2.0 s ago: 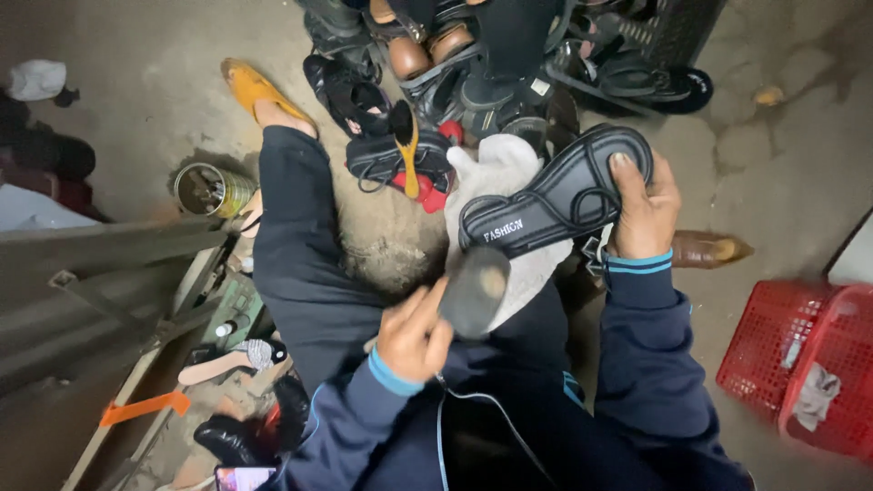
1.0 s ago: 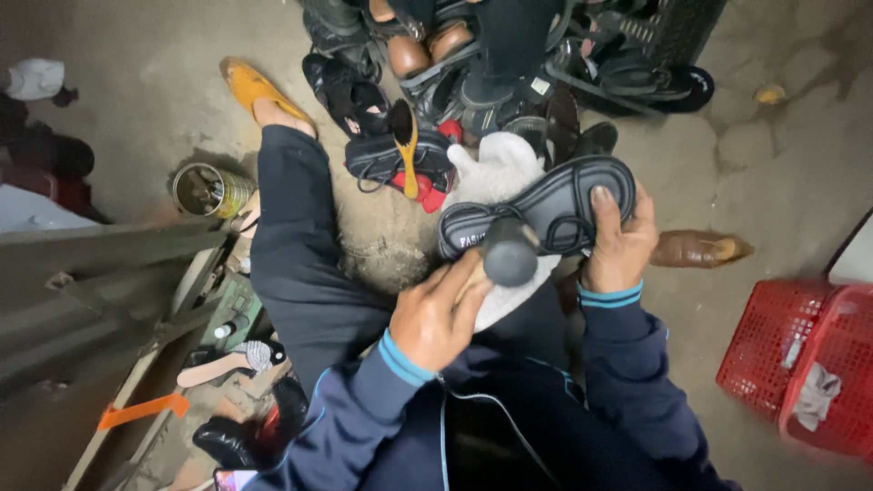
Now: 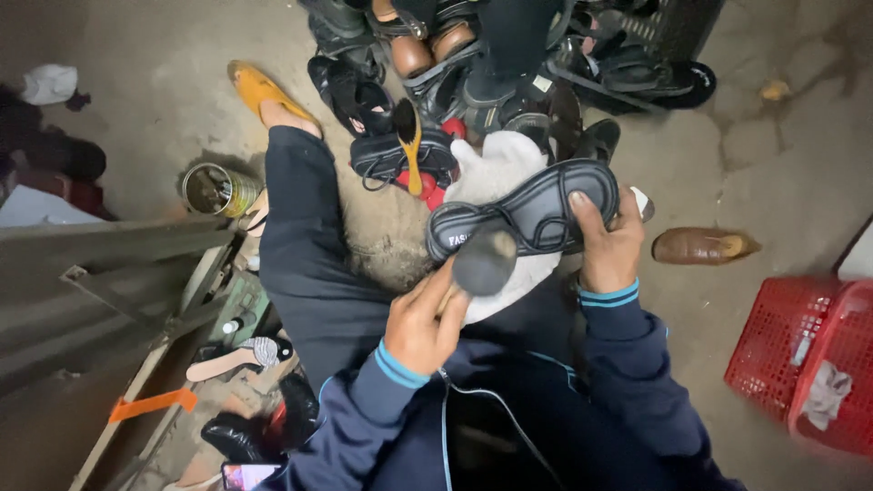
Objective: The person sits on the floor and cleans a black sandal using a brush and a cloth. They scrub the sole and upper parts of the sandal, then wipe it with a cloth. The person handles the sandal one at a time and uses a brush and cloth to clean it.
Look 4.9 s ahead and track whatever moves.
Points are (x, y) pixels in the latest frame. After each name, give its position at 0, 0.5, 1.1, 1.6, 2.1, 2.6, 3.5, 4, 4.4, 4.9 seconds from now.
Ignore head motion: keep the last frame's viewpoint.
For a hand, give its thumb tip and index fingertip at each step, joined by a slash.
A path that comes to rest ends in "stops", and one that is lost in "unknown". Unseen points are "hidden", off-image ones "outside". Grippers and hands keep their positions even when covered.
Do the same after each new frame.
black FASHION platform sandal: (527, 215) (529, 223) (545, 198) (526, 228) (545, 238) (549, 247) (508, 211) (511, 212) (563, 207) (578, 210)
rubber mallet with wooden handle: (480, 266) (489, 227) (492, 210) (469, 226) (451, 213) (470, 227) (446, 193) (433, 184) (446, 198) (471, 191)
left hand: (465, 288)/(461, 254) (477, 259)/(473, 227) (469, 246)/(476, 206) (456, 252)/(460, 227) (438, 251)/(446, 253) (462, 255)/(449, 226) (426, 216)/(441, 238) (424, 224)/(442, 221) (420, 238)/(431, 267) (451, 227)/(466, 247)
right hand: (574, 193)/(595, 181) (548, 214)/(574, 200) (558, 221)/(590, 190) (532, 256)/(560, 218) (576, 292)/(606, 250) (573, 311)/(612, 239) (491, 238)/(520, 172) (504, 242)/(526, 180) (524, 245)/(605, 156) (569, 241)/(639, 187)

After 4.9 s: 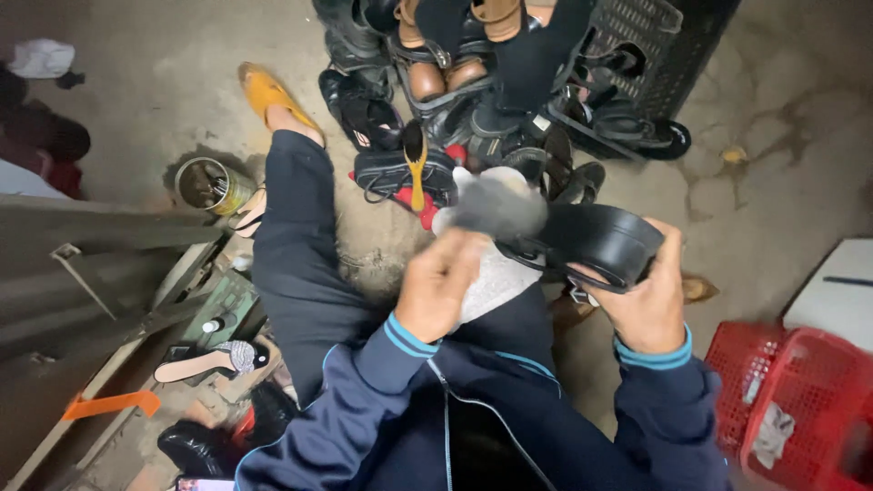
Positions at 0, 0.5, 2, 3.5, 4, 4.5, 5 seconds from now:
black FASHION platform sandal: (584, 243) (571, 238) (554, 246) (525, 250) (536, 249) (538, 250) (550, 254)
rubber mallet with wooden handle: (495, 214) (485, 210) (478, 214) (480, 231) (449, 207) (452, 202) (465, 206)
left hand: (474, 245)/(485, 265) (471, 245)/(473, 217) (464, 249)/(456, 219) (467, 253)/(461, 224) (445, 243)/(453, 237) (444, 220)/(452, 232) (451, 230)/(462, 233)
right hand: (573, 271)/(640, 228) (562, 277)/(609, 244) (548, 278)/(565, 258) (525, 279)/(545, 228) (536, 279)/(562, 230) (543, 278)/(565, 231) (560, 276)/(581, 230)

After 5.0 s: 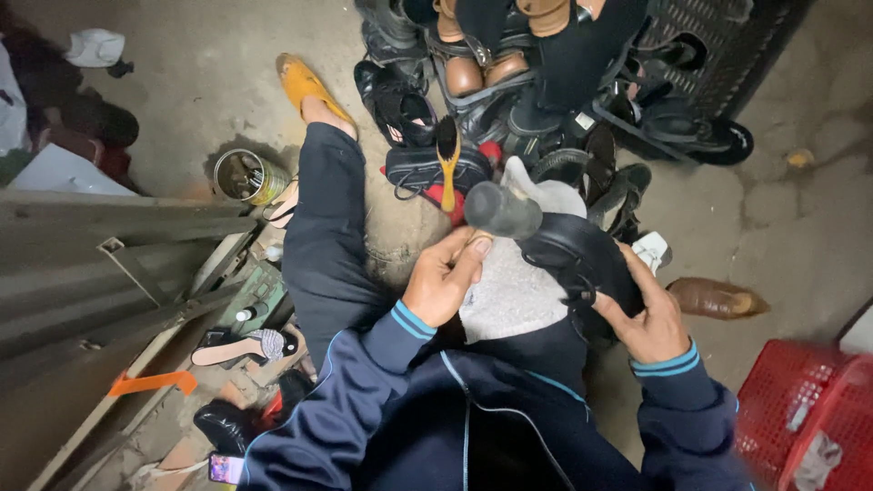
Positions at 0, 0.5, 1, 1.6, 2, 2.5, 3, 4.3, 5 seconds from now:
black FASHION platform sandal: (587, 267) (583, 270) (574, 265) (584, 269) (579, 271) (578, 263) (580, 267) (563, 260) (580, 272)
rubber mallet with wooden handle: (498, 215) (475, 197) (478, 199) (487, 199) (511, 210) (544, 254) (553, 262) (400, 227) (436, 220)
left hand: (482, 241)/(494, 244) (461, 230)/(476, 218) (460, 231)/(473, 223) (480, 232)/(492, 229) (500, 241)/(508, 240) (522, 279)/(531, 251) (536, 282)/(542, 257) (406, 257)/(404, 248) (431, 253)/(437, 237)
right hand: (597, 292)/(623, 243) (598, 296)/(624, 245) (589, 277)/(614, 231) (601, 251)/(601, 230) (601, 254)/(596, 242) (605, 267)/(585, 254) (607, 266)/(583, 254) (591, 258)/(593, 232) (614, 269)/(598, 251)

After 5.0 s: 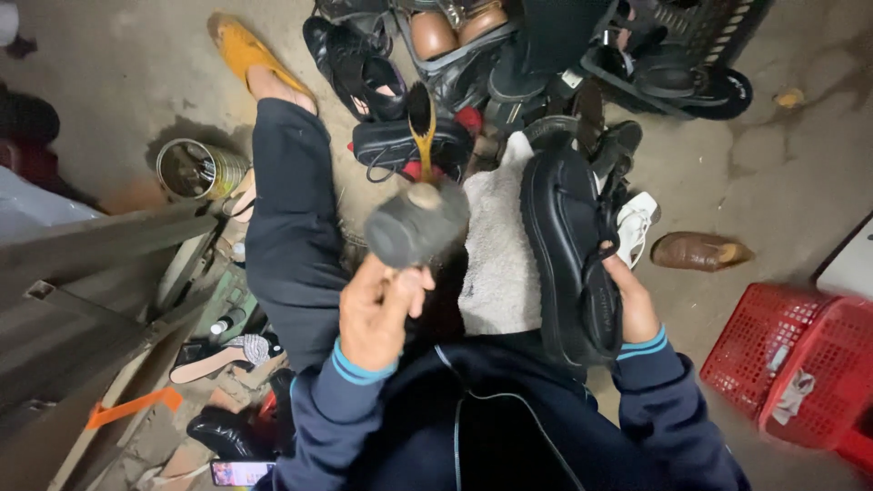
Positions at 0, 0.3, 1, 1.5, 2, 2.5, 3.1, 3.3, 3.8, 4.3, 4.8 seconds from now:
black FASHION platform sandal: (573, 256) (562, 264) (571, 290) (571, 283) (566, 275) (554, 256) (544, 254) (543, 245) (534, 237) (508, 223) (508, 226)
rubber mallet with wooden handle: (415, 229) (502, 282) (484, 250) (512, 231) (503, 220) (498, 191) (513, 215) (499, 203) (515, 218) (519, 221) (512, 228)
left hand: (413, 269)/(418, 249) (492, 306)/(499, 278) (470, 281)/(470, 251) (490, 261)/(480, 262) (492, 253)/(483, 222) (480, 220)/(469, 200) (501, 249)/(486, 215) (488, 242)/(477, 212) (498, 261)/(494, 240) (512, 254)/(501, 238) (502, 259)/(497, 233)
right hand: (609, 254)/(590, 232) (587, 254)/(581, 231) (587, 279)/(596, 220) (580, 271)/(585, 219) (554, 359)/(619, 285) (559, 333)/(594, 244) (557, 312)/(609, 248) (553, 300)/(603, 243) (547, 286)/(585, 227) (525, 278)/(566, 217) (523, 279)/(564, 215)

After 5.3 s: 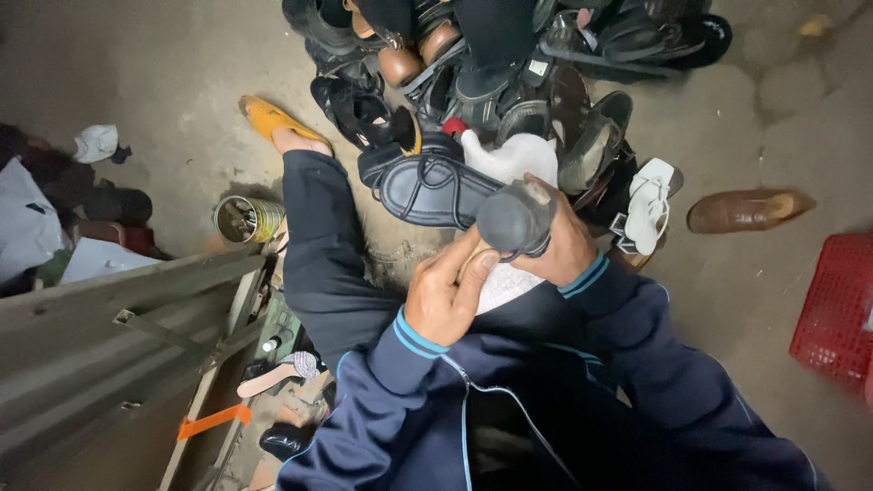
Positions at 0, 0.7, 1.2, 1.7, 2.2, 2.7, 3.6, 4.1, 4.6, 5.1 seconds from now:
black FASHION platform sandal: (461, 200) (465, 201) (468, 197) (468, 200) (470, 193) (521, 216) (563, 231) (578, 236) (577, 233) (574, 229)
rubber mallet with wooden handle: (510, 224) (534, 255) (496, 265) (480, 241) (469, 232) (468, 236) (496, 263) (466, 216) (470, 188) (492, 192)
left hand: (486, 257)/(483, 222) (511, 289)/(508, 255) (473, 294)/(472, 263) (461, 274)/(453, 247) (449, 275)/(451, 247) (453, 263)/(454, 242) (472, 284)/(468, 254) (453, 248)/(449, 228) (455, 228)/(453, 200) (463, 222)/(462, 200)
right hand: (497, 250)/(527, 182) (512, 238)/(516, 195) (495, 247)/(526, 187) (499, 249)/(529, 187) (500, 249)/(532, 186) (537, 273)/(590, 216) (583, 293)/(640, 237) (595, 295)/(649, 240) (596, 291)/(651, 233) (591, 285)/(643, 225)

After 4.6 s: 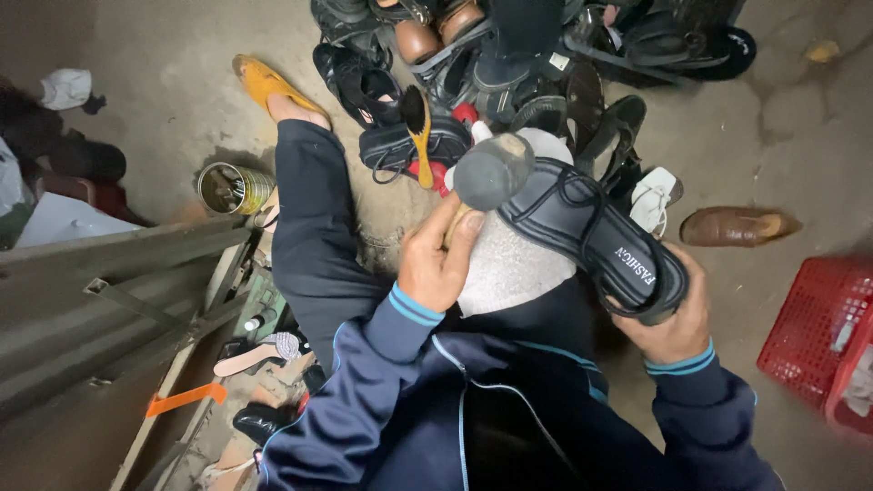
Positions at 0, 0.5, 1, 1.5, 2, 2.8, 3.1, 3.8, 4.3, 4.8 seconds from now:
black FASHION platform sandal: (593, 235) (592, 231) (577, 218) (523, 177) (522, 185) (510, 170) (506, 175) (517, 182) (539, 214) (543, 216)
rubber mallet with wooden handle: (488, 177) (513, 184) (415, 177) (398, 237) (386, 207) stops
yellow-handled shoe brush: (419, 131) (419, 131) (419, 131) (419, 131) (419, 131) (400, 139) (415, 187) (469, 203) (422, 186) (446, 171)
left hand: (475, 220)/(474, 190) (485, 216)/(485, 191) (418, 211)/(422, 205) (407, 250)/(413, 251) (417, 244)/(413, 249) (406, 186)/(410, 178) (409, 225)/(403, 201) (458, 225)/(455, 206) (431, 213)/(422, 187) (456, 206)/(450, 177)
right hand: (606, 295)/(671, 243) (604, 290)/(665, 234) (592, 280)/(654, 228) (525, 235)/(589, 194) (524, 244)/(583, 202) (514, 231)/(577, 182) (513, 236)/(570, 188) (519, 238)/(577, 189) (550, 268)/(610, 219) (554, 272)/(607, 219)

